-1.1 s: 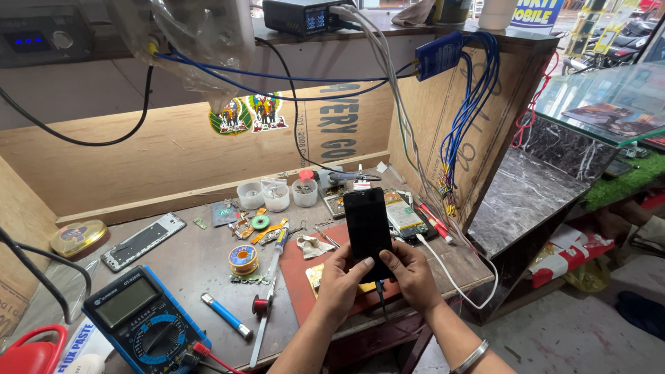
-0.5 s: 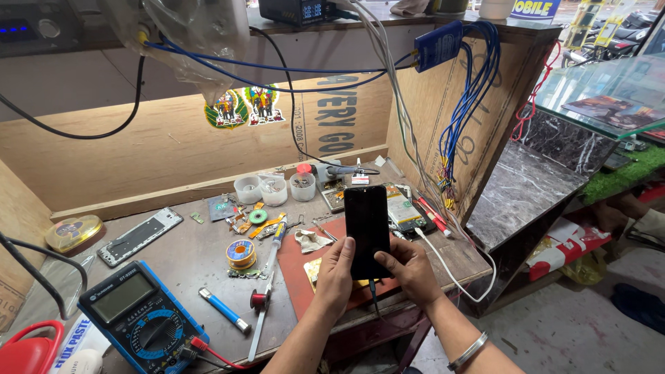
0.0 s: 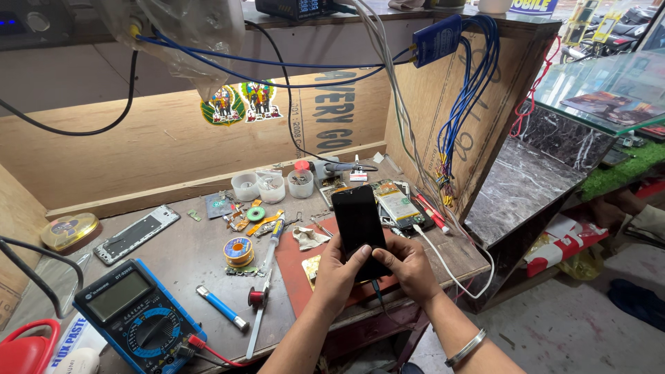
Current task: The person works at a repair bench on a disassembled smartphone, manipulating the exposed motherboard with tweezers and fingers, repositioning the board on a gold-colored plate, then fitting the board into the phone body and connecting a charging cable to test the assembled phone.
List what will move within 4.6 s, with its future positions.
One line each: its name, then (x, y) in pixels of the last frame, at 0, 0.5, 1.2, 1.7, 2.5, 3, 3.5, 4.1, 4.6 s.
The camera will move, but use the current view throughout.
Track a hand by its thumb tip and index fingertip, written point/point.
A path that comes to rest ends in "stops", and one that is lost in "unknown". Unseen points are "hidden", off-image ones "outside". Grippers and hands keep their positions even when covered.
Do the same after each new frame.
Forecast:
black smartphone: (361, 233) (359, 231) (371, 219) (362, 228) (361, 230) (356, 232) (352, 241) (346, 255) hidden
left hand: (364, 247)/(364, 233) (340, 236)/(360, 232) (378, 265)/(363, 221) (356, 242)/(355, 230) (362, 250)/(354, 232) (352, 246)/(348, 234) (330, 243)/(320, 229) (323, 253)/(313, 238) unknown
right hand: (378, 253)/(370, 246) (375, 251)/(369, 245) (389, 236)/(382, 245) (380, 244)/(370, 238) (378, 244)/(369, 236) (376, 244)/(369, 240) (372, 243)/(369, 245) (358, 252)/(364, 255) (417, 276)/(411, 268)

